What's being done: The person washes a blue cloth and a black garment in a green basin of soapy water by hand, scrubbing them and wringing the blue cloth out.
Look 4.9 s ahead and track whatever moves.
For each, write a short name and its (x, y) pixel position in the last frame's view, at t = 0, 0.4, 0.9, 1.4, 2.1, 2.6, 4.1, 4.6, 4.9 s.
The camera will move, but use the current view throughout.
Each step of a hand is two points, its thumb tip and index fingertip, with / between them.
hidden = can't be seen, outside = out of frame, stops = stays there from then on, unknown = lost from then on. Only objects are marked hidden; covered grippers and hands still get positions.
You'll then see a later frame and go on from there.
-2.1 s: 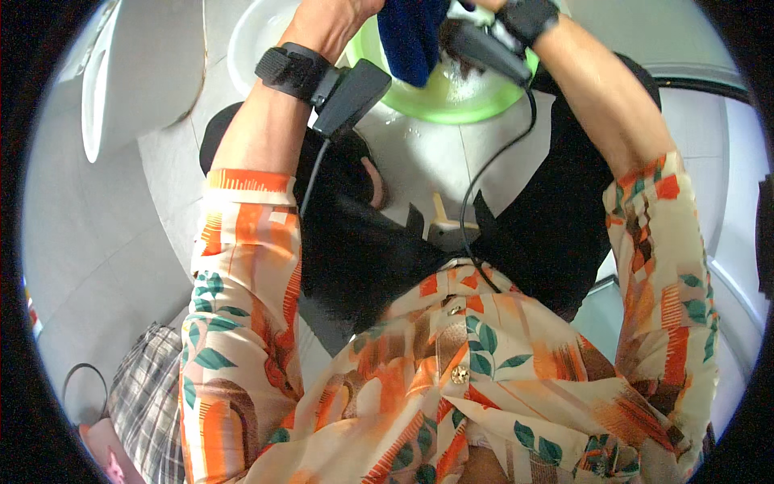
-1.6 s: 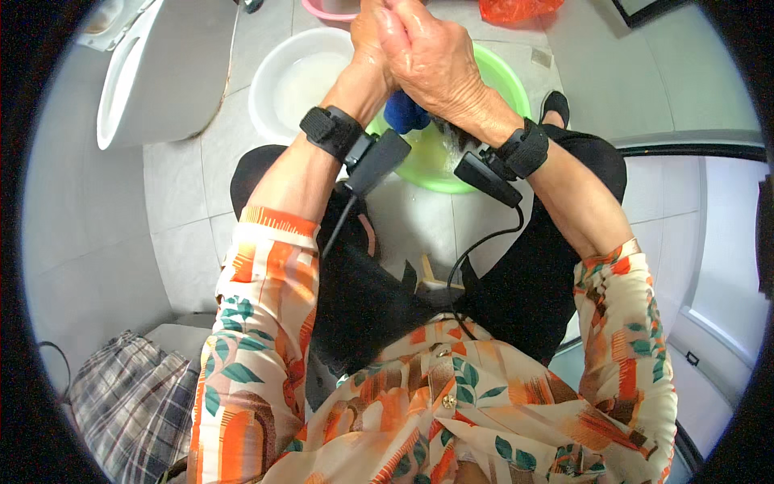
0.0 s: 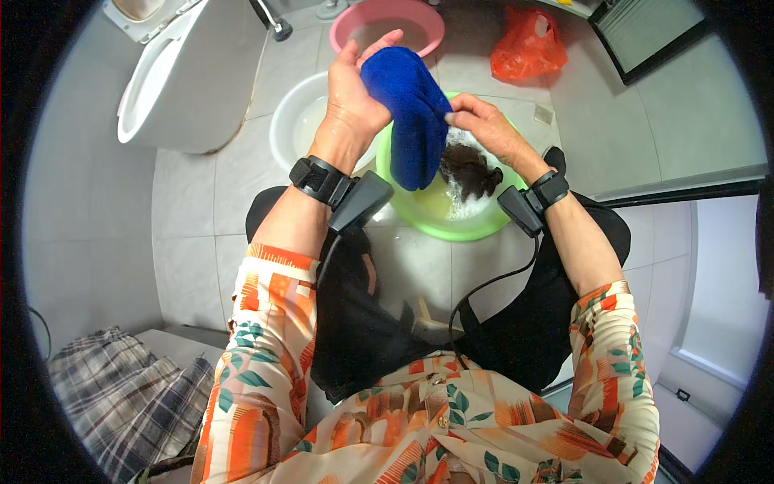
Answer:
blue cloth: (411, 109) (439, 106) (422, 129) (432, 116) (443, 116) (441, 109) (448, 154) (441, 143) (427, 192)
left hand: (359, 43)/(405, 35) (366, 54)/(406, 52) (341, 54)/(373, 54) (391, 67)/(401, 82) (410, 48)/(446, 63) (392, 50)/(425, 61) (411, 43)/(449, 57) (415, 67)/(444, 78) (396, 58)/(426, 71)
right hand: (451, 120)/(444, 115) (504, 66)/(495, 62) (471, 129)/(471, 107) (484, 67)/(475, 69) (475, 50)/(459, 57) (467, 55)/(461, 67) (442, 65)/(445, 74) (445, 76)/(447, 83) (395, 94)/(403, 93)

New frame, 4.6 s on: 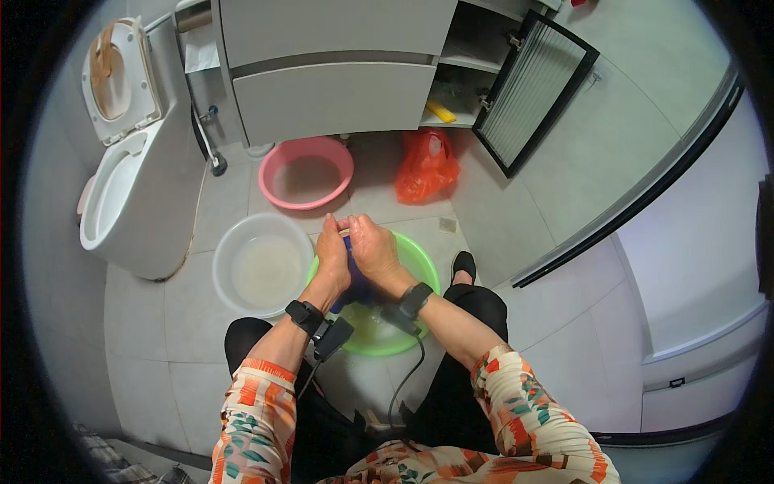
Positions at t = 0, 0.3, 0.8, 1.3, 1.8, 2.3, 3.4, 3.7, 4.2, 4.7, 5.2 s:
blue cloth: (354, 276) (349, 316) (361, 294) (364, 274) (363, 268) (351, 296) (337, 258) (343, 247) (350, 246) (353, 261) (355, 251)
left hand: (328, 216)/(351, 221) (313, 210)/(337, 218) (325, 217)/(347, 225) (332, 213)/(359, 220) (338, 209)/(363, 217) (328, 206)/(351, 211) (303, 195)/(336, 194) (298, 199)/(330, 198) (302, 201)/(334, 196) (329, 199)/(351, 204) (314, 202)/(338, 210)
right hand: (350, 223)/(352, 227) (314, 247)/(320, 244) (341, 227)/(348, 226) (355, 214)/(359, 217) (361, 206)/(365, 214) (335, 227)/(343, 231) (354, 234)/(343, 232) (378, 222)/(373, 224) (361, 216)/(366, 214) (344, 216)/(357, 207) (364, 207)/(370, 196)

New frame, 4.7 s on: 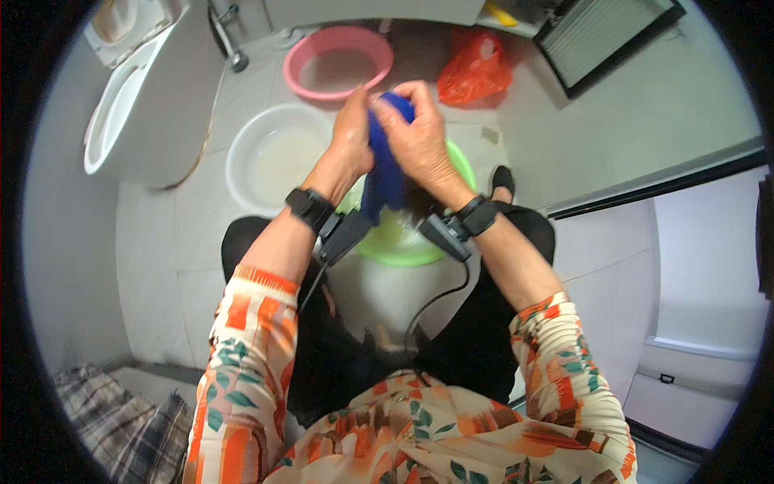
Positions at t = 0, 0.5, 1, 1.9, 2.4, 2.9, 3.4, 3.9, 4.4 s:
blue cloth: (383, 160) (387, 148) (380, 213) (375, 215) (387, 178) (390, 186) (375, 199) (368, 220) (388, 200)
left hand: (361, 86)/(387, 94) (342, 89)/(371, 100) (352, 105)/(374, 116) (353, 101)/(379, 115) (363, 105)/(390, 115) (368, 112)/(395, 125) (345, 105)/(372, 113) (340, 103)/(370, 115) (366, 103)/(395, 112)
right hand: (378, 103)/(395, 95) (404, 95)/(413, 84) (359, 123)/(365, 126) (358, 138)/(365, 138) (394, 108)/(396, 112) (395, 108)/(399, 113) (367, 122)/(373, 123) (343, 140)/(346, 140) (373, 123)/(379, 114)

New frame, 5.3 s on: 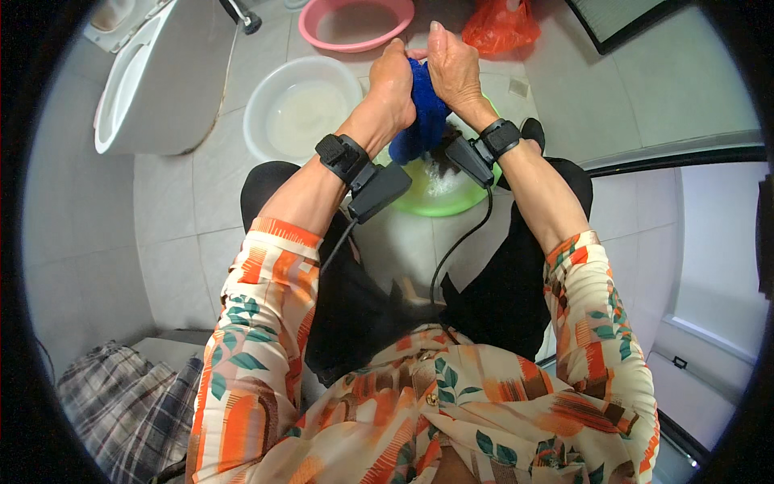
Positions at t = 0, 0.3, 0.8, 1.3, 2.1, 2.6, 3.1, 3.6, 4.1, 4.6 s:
blue cloth: (422, 115) (404, 145) (418, 127) (402, 106) (454, 92) (446, 133) (437, 129) (455, 102) (451, 106) (444, 94)
left hand: (393, 44)/(422, 55) (372, 43)/(402, 49) (390, 40)/(419, 53) (372, 33)/(393, 43) (376, 27)/(386, 31) (381, 20)/(393, 25) (375, 20)/(392, 27) (413, 25)/(427, 47) (449, 47)/(461, 68) (431, 43)/(449, 64)
right hand: (430, 28)/(428, 44) (385, 55)/(394, 61) (409, 42)/(411, 47) (385, 75)/(399, 46) (469, 30)/(475, 8) (462, 21)/(462, 49) (457, 29)/(465, 52) (480, 34)/(472, 35) (465, 36)/(446, 19) (491, 16)/(447, 30)

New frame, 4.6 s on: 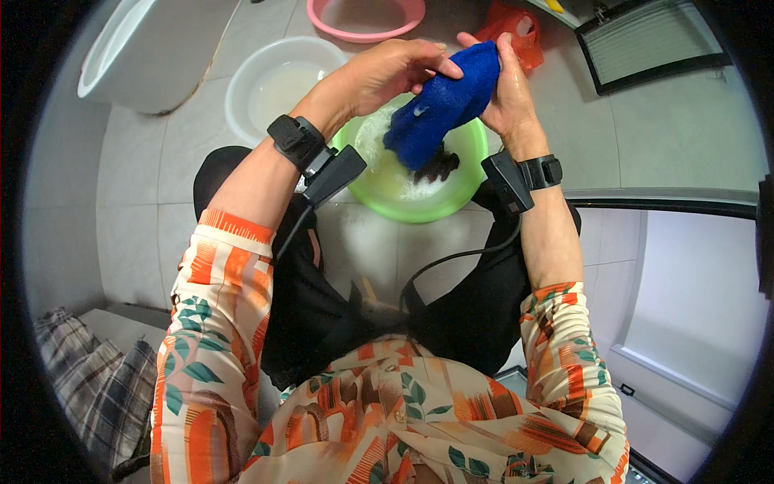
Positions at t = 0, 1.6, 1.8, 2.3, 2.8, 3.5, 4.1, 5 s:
blue cloth: (445, 103) (440, 94) (433, 109) (445, 91) (436, 104) (425, 117) (414, 99) (418, 84)
left hand: (446, 48)/(458, 74) (389, 28)/(393, 43) (391, 38)/(390, 50) (410, 38)/(425, 61) (414, 56)/(418, 66) (399, 59)/(409, 74) (385, 42)/(388, 57) (390, 40)/(428, 64)
right hand: (513, 35)/(462, 38) (484, 63)/(471, 64) (469, 68)/(460, 68) (469, 67)/(477, 63) (464, 65)/(463, 54) (469, 83)/(462, 69) (477, 66)/(469, 60) (430, 74)/(425, 72)

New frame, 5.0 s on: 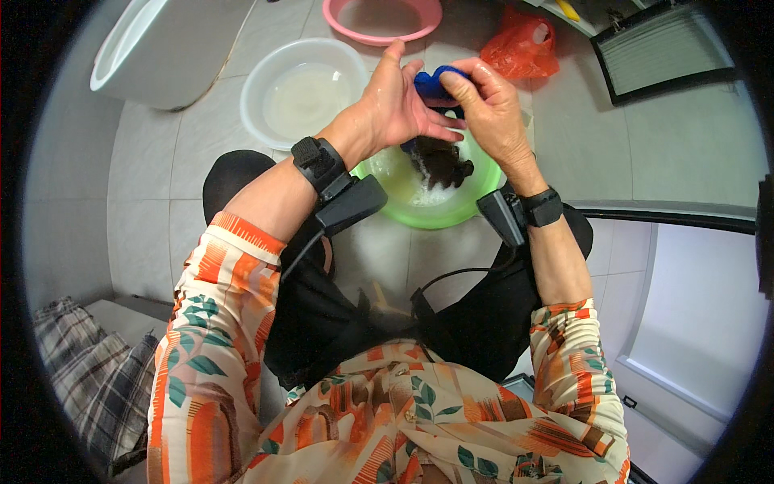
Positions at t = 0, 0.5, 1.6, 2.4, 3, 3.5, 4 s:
blue cloth: (435, 87) (415, 79) (444, 112) (444, 119) (428, 104) (427, 122) (458, 119)
left hand: (406, 41)/(445, 67) (394, 35)/(437, 51) (426, 83)/(455, 94) (433, 96)/(456, 105) (407, 86)/(443, 98) (419, 89)/(449, 101) (438, 89)/(465, 102)
right hand: (448, 77)/(443, 75) (424, 74)/(427, 81) (459, 67)/(461, 80) (472, 77)/(478, 90) (399, 109)/(415, 115) (436, 95)/(446, 102) (478, 83)/(481, 92)

